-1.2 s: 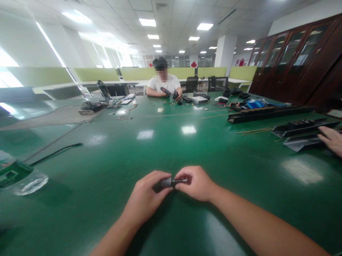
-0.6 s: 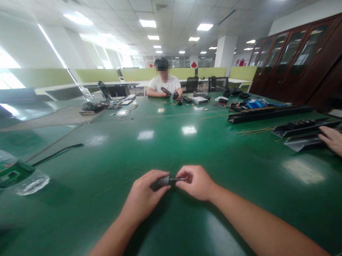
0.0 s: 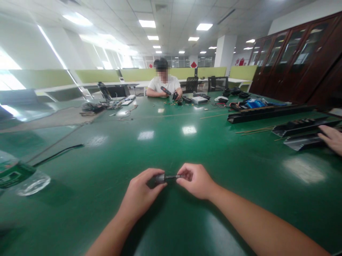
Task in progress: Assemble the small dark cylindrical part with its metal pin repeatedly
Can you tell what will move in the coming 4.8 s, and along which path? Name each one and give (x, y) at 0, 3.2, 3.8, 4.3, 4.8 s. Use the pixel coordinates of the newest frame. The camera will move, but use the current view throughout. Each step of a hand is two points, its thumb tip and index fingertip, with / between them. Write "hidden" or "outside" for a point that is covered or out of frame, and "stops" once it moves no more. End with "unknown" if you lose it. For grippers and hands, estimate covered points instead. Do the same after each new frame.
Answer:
small dark cylindrical part with metal pin: (161, 178) hidden hidden (156, 176) (169, 180)
right hand: (178, 181)/(178, 178) (170, 207)/(171, 201) (169, 208)/(171, 201) (172, 199)/(178, 193) (174, 191)/(175, 176)

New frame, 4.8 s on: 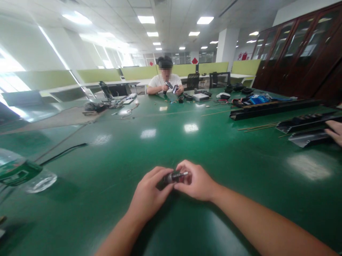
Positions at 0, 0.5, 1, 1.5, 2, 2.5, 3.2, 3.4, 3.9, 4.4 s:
right hand: (176, 188)/(177, 173) (178, 186)/(175, 175) (178, 183)/(176, 180) (179, 182)/(178, 181) (180, 181)/(178, 180) stops

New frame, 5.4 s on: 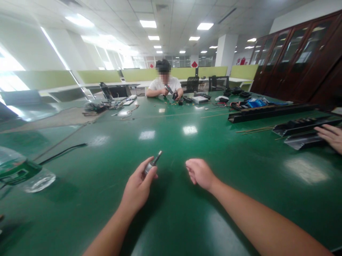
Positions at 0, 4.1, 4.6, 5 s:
right hand: (185, 162)/(191, 171) (172, 235)/(168, 230) (171, 238)/(168, 232) (173, 241)/(167, 233)

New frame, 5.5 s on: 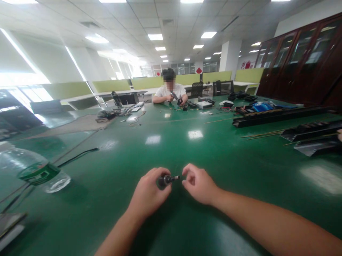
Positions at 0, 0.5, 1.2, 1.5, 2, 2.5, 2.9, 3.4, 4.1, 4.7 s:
small dark cylindrical part with metal pin: (166, 181) (169, 187) (172, 187) (172, 187) (172, 188) (171, 188) (170, 187) (169, 187) (167, 184) (162, 181)
left hand: (168, 184)/(171, 178) (172, 191)/(175, 184) (175, 191)/(176, 183) (175, 189)/(176, 183) (176, 191)/(177, 184) (176, 190)/(175, 184) (175, 191)/(175, 184) (174, 191)/(174, 184) (170, 188)/(171, 180) (165, 184)/(166, 177)
right hand: (183, 184)/(182, 177) (182, 194)/(177, 183) (178, 186)/(178, 191) (179, 188)/(177, 188) (180, 191)/(178, 188) (181, 191)/(178, 188) (180, 191)/(178, 189) (180, 191)/(179, 188) (180, 189)/(180, 187) (179, 186)/(181, 184)

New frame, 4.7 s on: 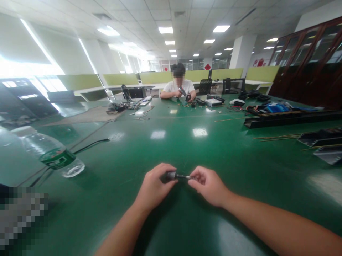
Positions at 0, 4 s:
right hand: (190, 182)/(191, 180) (189, 197)/(184, 184)

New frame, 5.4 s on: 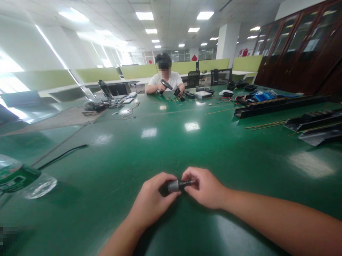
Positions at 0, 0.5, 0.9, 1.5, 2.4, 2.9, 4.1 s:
small dark cylindrical part with metal pin: (174, 186) (175, 187) (176, 187) (175, 187) (173, 186) (171, 185) (167, 181)
left hand: (177, 191)/(177, 183) (178, 191)/(178, 184) (179, 193)/(179, 186) (178, 192)/(178, 184) (176, 191)/(176, 182) (175, 190)/(175, 181) (169, 188)/(169, 177)

